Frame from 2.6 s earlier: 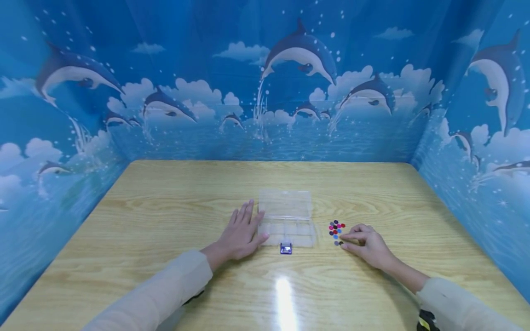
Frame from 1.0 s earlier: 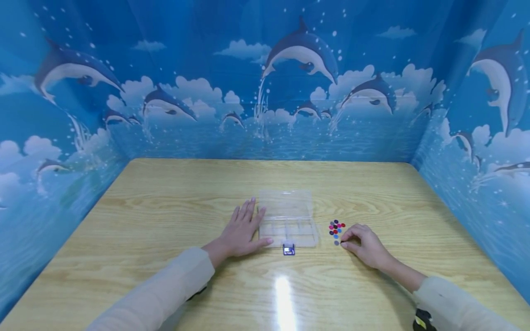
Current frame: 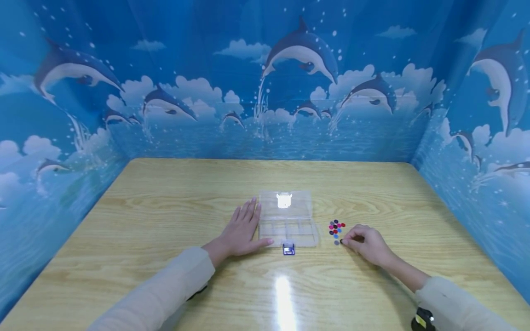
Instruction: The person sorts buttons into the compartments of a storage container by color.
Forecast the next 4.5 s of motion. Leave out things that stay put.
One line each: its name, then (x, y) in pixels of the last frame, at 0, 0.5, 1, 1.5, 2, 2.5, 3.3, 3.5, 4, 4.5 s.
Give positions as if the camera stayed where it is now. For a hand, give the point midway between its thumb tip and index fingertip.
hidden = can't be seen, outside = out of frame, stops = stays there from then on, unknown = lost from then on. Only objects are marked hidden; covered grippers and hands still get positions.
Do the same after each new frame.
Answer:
black button: (341, 241) (343, 234) (343, 229) (339, 226) (329, 221) (317, 219) (303, 214) (300, 213) (291, 212) (284, 214)
right hand: (344, 243) (346, 235) (348, 230) (341, 227) (332, 222) (321, 219) (307, 216) (303, 215) (295, 213) (287, 215)

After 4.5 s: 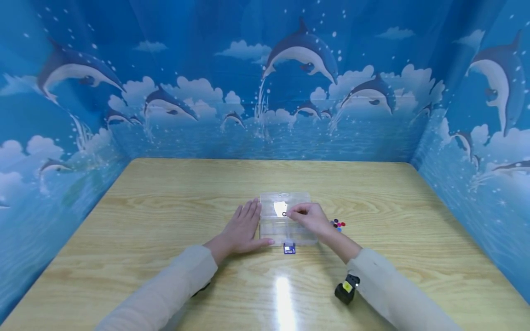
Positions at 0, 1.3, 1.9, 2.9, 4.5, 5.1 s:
black button: (284, 213) (267, 220) (268, 222) (265, 231) stops
right hand: (287, 214) (269, 220) (268, 222) (284, 216) (317, 211) (330, 211)

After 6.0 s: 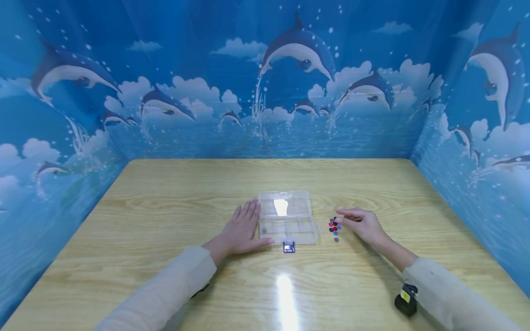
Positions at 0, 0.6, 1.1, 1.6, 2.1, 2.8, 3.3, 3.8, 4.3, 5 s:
black button: (335, 224) (335, 224) (335, 224) (335, 224) (335, 224) (336, 222) (336, 220) (331, 219) (328, 217) (316, 215)
right hand: (337, 215) (337, 219) (336, 222) (336, 224) (337, 224) (339, 221) (340, 219) (336, 220) (333, 218) (320, 215)

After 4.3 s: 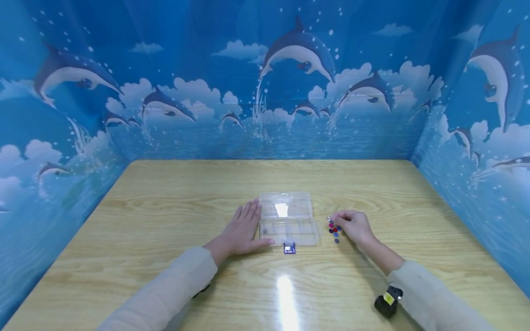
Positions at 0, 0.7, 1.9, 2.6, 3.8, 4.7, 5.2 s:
black button: (329, 218) (317, 216) (297, 212) (286, 213) (267, 221) (268, 227) (268, 227)
right hand: (333, 219) (320, 216) (301, 212) (289, 212) (269, 220) (268, 217) (274, 215)

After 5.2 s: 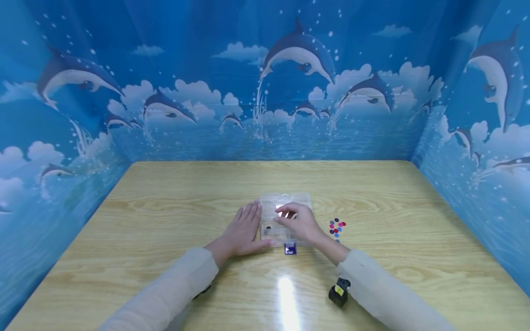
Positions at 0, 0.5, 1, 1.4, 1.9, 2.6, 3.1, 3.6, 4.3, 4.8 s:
right hand: (274, 216) (282, 216) (291, 216) (296, 216) (309, 217) (322, 215) (330, 218) (336, 226) (338, 234) (337, 239)

